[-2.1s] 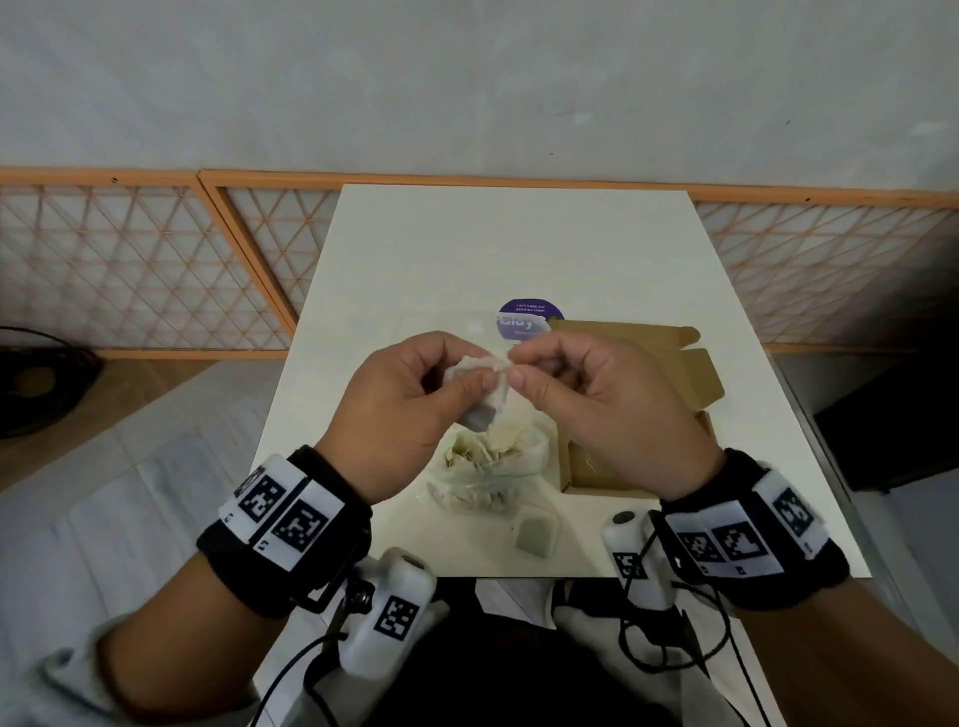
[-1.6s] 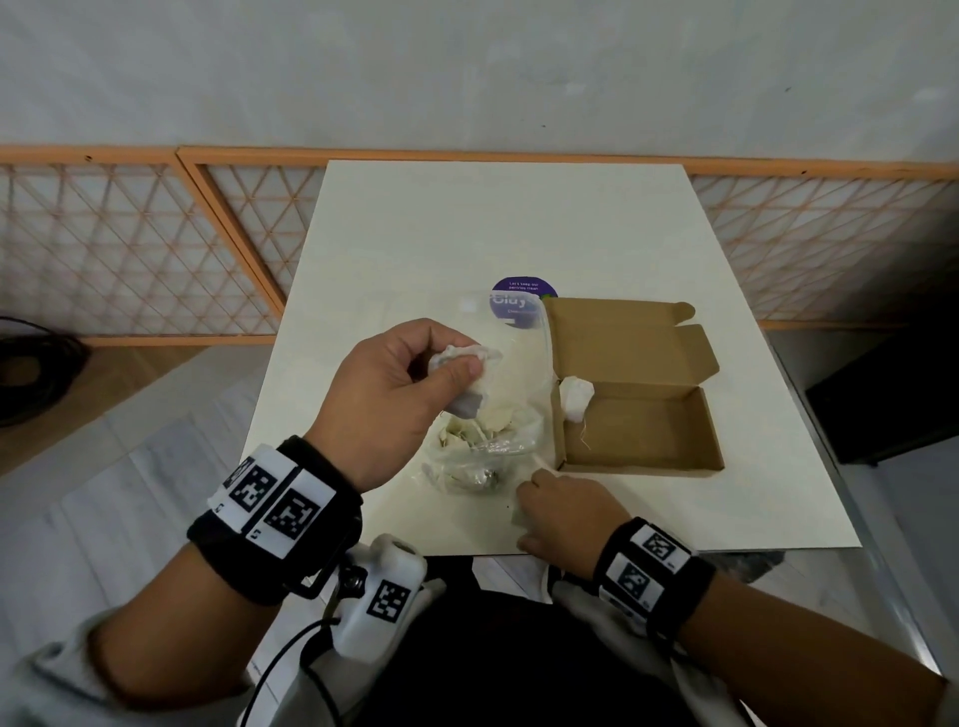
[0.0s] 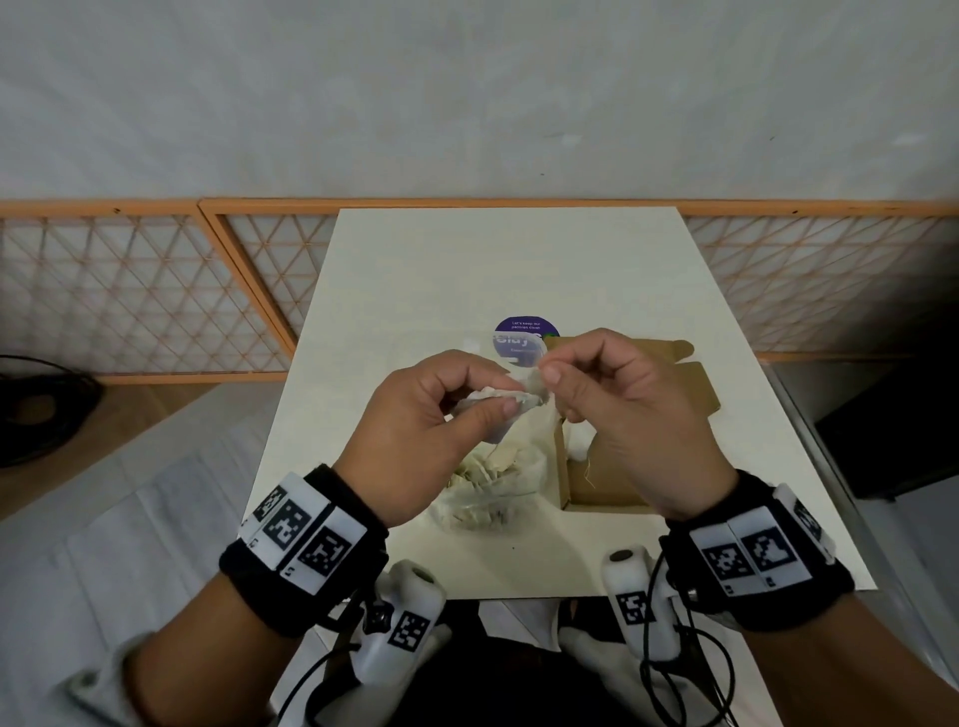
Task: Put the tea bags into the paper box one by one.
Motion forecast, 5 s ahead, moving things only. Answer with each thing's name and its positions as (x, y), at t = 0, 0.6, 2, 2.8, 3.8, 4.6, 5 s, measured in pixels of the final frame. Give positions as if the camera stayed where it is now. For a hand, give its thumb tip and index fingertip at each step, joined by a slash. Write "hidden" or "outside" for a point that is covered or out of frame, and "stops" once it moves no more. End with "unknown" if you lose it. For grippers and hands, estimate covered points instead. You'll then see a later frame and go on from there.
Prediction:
white tea bag: (501, 411) (514, 415) (596, 473) (576, 448) stops
white tea bag: (533, 381) (538, 375) (606, 463) (580, 435) hidden hidden hidden
white tea bag: hidden hidden hidden hidden hidden (507, 430) (488, 454)
left hand: (513, 400)/(514, 393) (522, 406)/(521, 400) (482, 478)/(480, 478) (481, 480)/(479, 480) (463, 474)/(457, 455) (466, 404)/(479, 393) (476, 417)/(479, 424)
right hand: (553, 369)/(549, 372) (554, 382)/(548, 379) (612, 470)/(615, 478) (597, 446)/(604, 428) (518, 464)/(485, 443) (516, 411)/(518, 440) (501, 427)/(498, 461)

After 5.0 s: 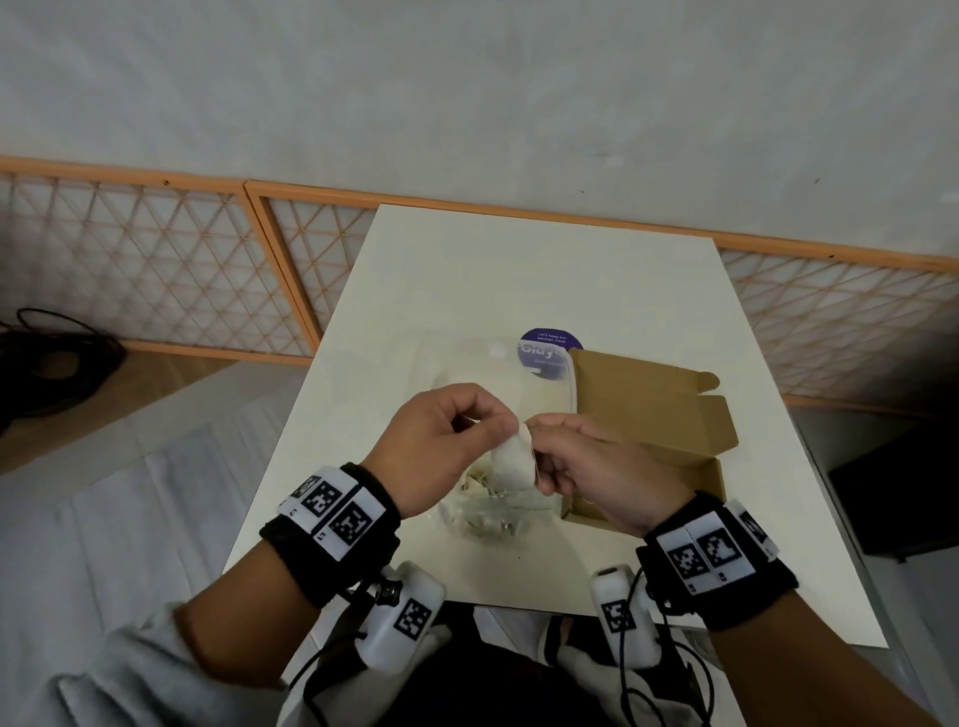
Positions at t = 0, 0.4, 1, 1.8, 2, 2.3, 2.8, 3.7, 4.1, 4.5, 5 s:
white tea bag: (514, 459) (467, 455) (501, 430) (447, 448) (458, 453) (503, 456) (520, 442) (430, 474) (453, 468) (444, 495) (456, 521)
white tea bag: hidden hidden hidden (507, 444) (535, 423) (553, 410) (538, 421) (445, 467) (469, 462) hidden hidden
left hand: (507, 421)/(508, 428) (465, 414)/(465, 425) (488, 415)/(491, 423) (436, 416)/(441, 425) (450, 422)/(455, 431) (499, 426)/(499, 434) (511, 408)/(509, 418) (430, 446)/(423, 456) (450, 444)/(464, 436) (443, 466)/(459, 463) (454, 494)/(474, 483)
right hand: (528, 434)/(523, 467) (488, 472)/(489, 500) (495, 401)/(496, 417) (517, 442)/(522, 452) (547, 421)/(555, 435) (570, 413)/(578, 431) (542, 438)/(556, 445) (480, 467)/(487, 486) (522, 411)/(524, 425) (485, 480)/(505, 497) (514, 431)/(519, 446)

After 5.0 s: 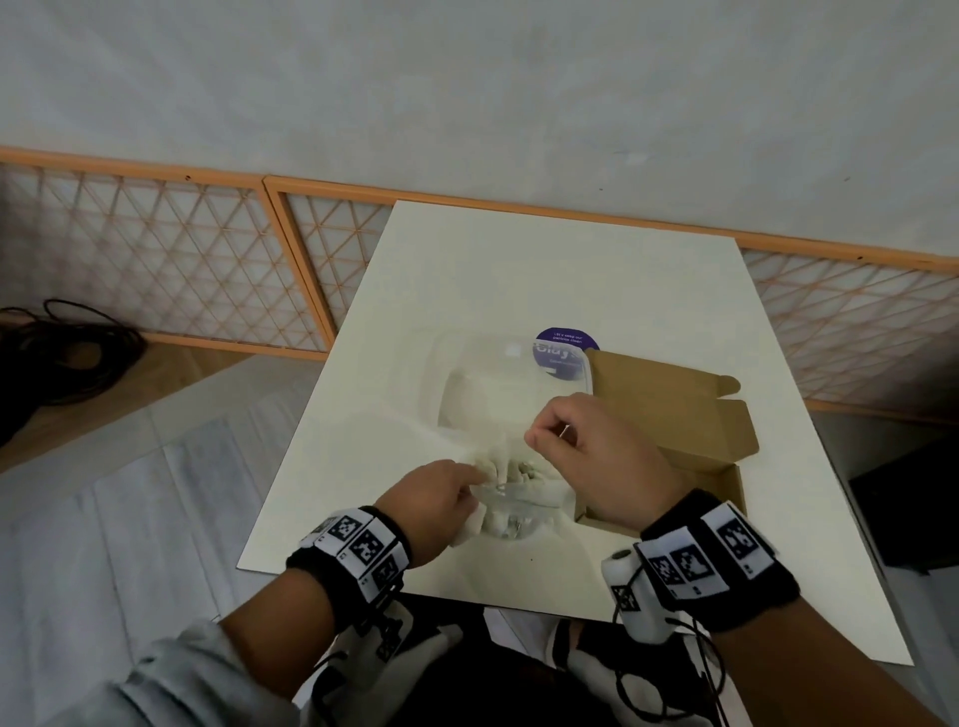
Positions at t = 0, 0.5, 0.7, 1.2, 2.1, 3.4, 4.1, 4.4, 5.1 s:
white tea bag: (469, 522) (457, 500) (492, 493) (580, 474) (583, 417) (558, 414) (627, 415) (622, 471) (598, 481)
white tea bag: hidden (549, 455) (573, 452) (589, 402) (604, 384) (586, 398) (641, 403) (634, 463) (605, 474)
left hand: (468, 494)/(488, 484) (456, 472)/(473, 483) (497, 458)/(508, 468) (594, 446)/(609, 452) (582, 398)/(599, 403) (554, 372)/(571, 363) (567, 394)/(568, 391) (514, 461)/(510, 465) (502, 489)/(501, 501)
right hand: (530, 432)/(535, 448) (562, 410)/(564, 424) (601, 382)/(600, 396) (657, 328)/(644, 349) (636, 336)/(612, 318) (615, 335)/(582, 335) (633, 411)/(639, 433) (633, 468)/(646, 482) (608, 476)/(622, 470)

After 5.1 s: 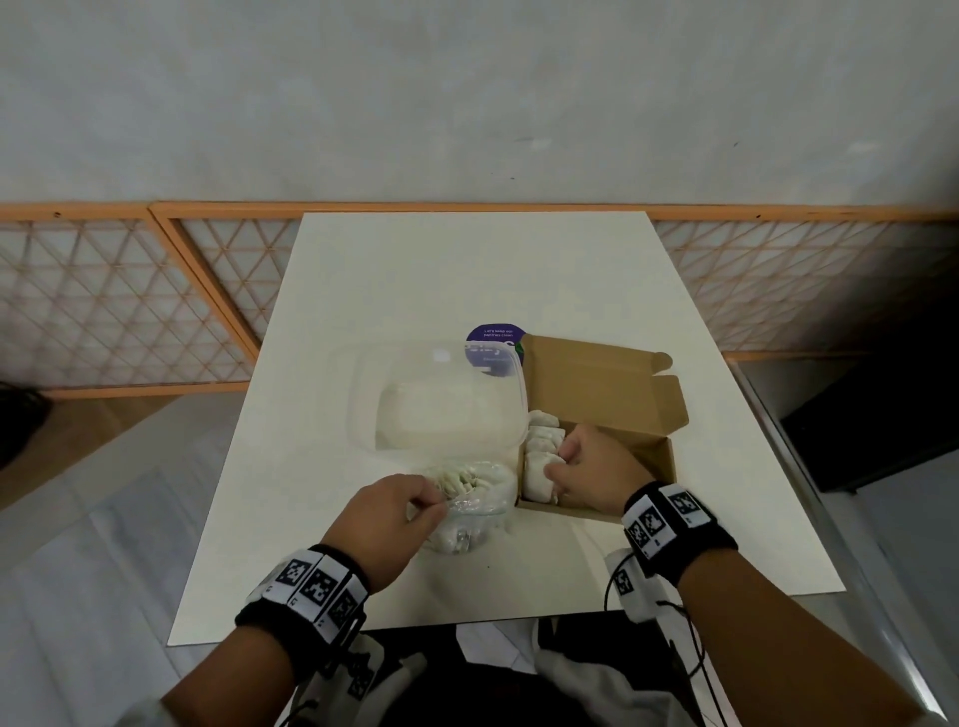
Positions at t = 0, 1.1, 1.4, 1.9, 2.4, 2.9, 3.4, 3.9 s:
white tea bag: (541, 475) hidden hidden hidden hidden hidden hidden (528, 495)
white tea bag: hidden hidden hidden (452, 465) (421, 473) (412, 467) (432, 468) (451, 445)
left hand: (443, 505)/(442, 519) (440, 520)/(436, 534) (458, 518)/(438, 529) (465, 475)/(453, 479) (407, 455)/(412, 453) (396, 440)/(399, 435) (424, 442)/(424, 428) (417, 426)/(417, 429)
right hand: (550, 469)/(562, 461) (472, 490)/(488, 490) (477, 474)/(489, 471) (468, 465)/(473, 460) (482, 471)/(478, 461) (475, 437)/(448, 402) (440, 434)/(446, 454) (437, 406)/(448, 425)

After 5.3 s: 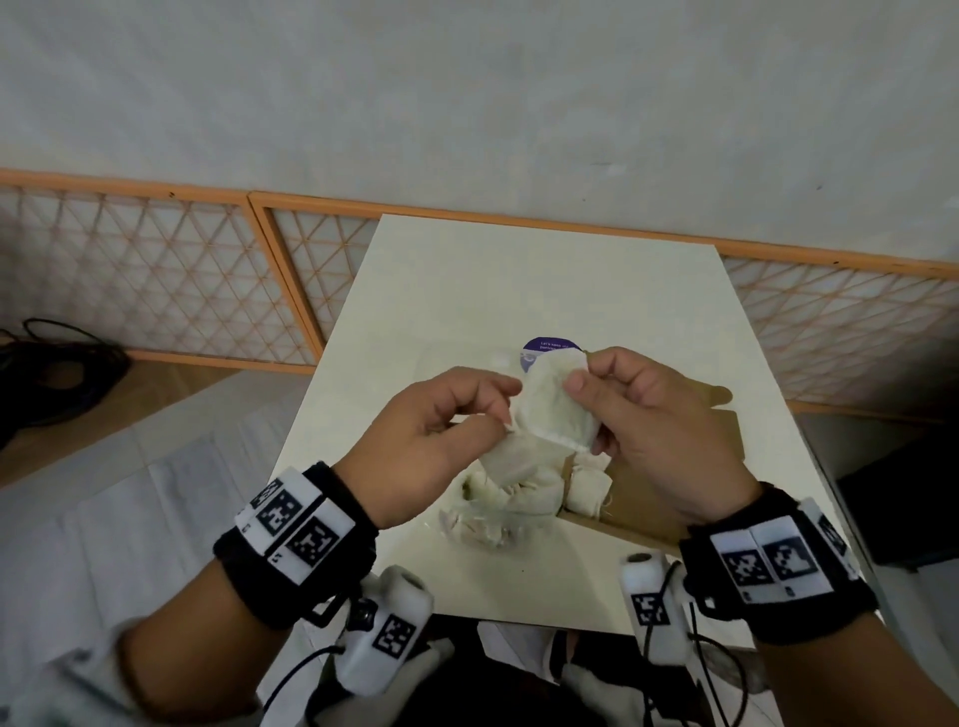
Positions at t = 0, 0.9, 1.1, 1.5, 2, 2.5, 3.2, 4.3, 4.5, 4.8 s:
white tea bag: (509, 456) (560, 449) (537, 441) (529, 449) (529, 447) (483, 402) (511, 414) (638, 414) (632, 444) (603, 477)
white tea bag: (556, 400) (579, 388) (606, 378) (585, 392) (562, 426) (547, 426) (532, 415) (644, 412) (639, 441) (606, 473)
left hand: (489, 427)/(499, 435) (531, 412)/(537, 414) (513, 413)/(516, 421) (494, 419)/(503, 428) (504, 401)/(506, 408) (471, 368)/(475, 368) (486, 390)/(503, 383) (570, 417)/(570, 413) (524, 449)/(524, 450) (487, 483)/(484, 487)
right hand: (574, 377)/(566, 388) (583, 361)/(587, 375) (604, 360)/(616, 367) (590, 378)/(568, 371) (537, 415)/(516, 391) (541, 409)/(535, 367) (525, 404)/(535, 380) (618, 427)/(619, 433) (626, 456)/(631, 468) (593, 489)/(610, 502)

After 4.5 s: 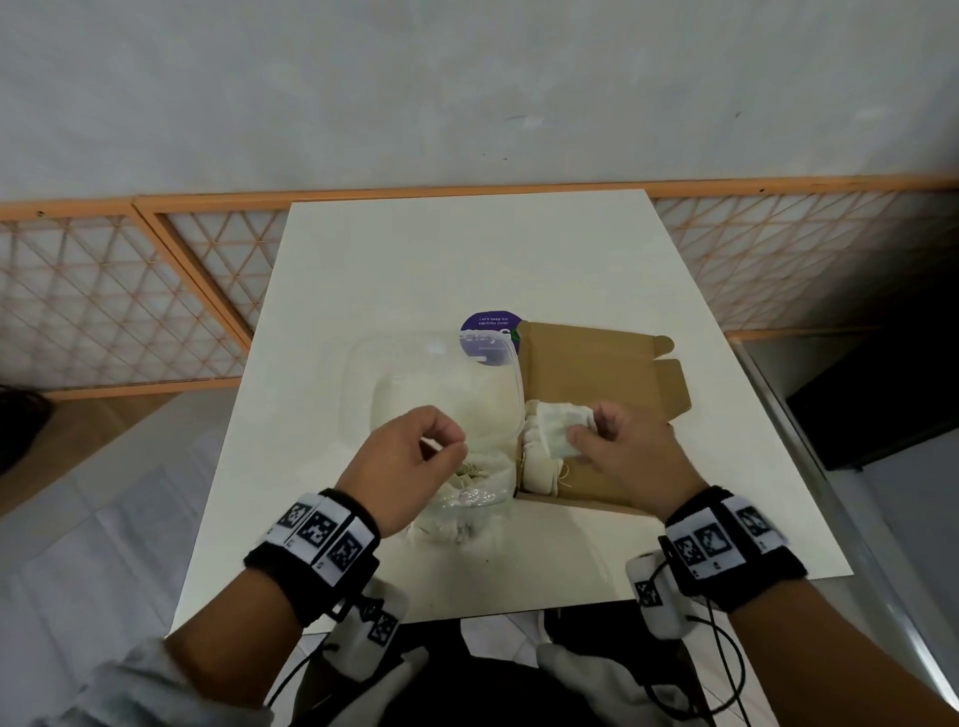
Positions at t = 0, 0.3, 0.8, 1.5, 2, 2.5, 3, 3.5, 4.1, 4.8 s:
white tea bag: (556, 432) (540, 464) (539, 480) (534, 479) (540, 481) (553, 512) stops
white tea bag: (563, 427) (543, 460) (542, 475) (539, 476) (544, 478) (558, 507) stops
white tea bag: hidden hidden hidden hidden hidden hidden hidden (460, 499) (482, 456) (464, 453)
left hand: (462, 444)/(461, 446) (431, 485)/(428, 489) (434, 493)/(429, 498) (434, 496)/(429, 501) (434, 496)/(429, 501) (446, 514)/(441, 502) (452, 528)/(461, 524) (458, 534)/(461, 539) (438, 501)/(437, 498) (473, 451)/(447, 453)
right hand: (570, 429)/(577, 441) (545, 465)/(564, 476) (531, 495)/(555, 493) (537, 476)/(552, 463) (548, 476)/(564, 453) (541, 500)/(555, 490) (595, 509)/(586, 518) (465, 493)/(486, 504) (494, 435)/(500, 450) (501, 441)/(494, 446)

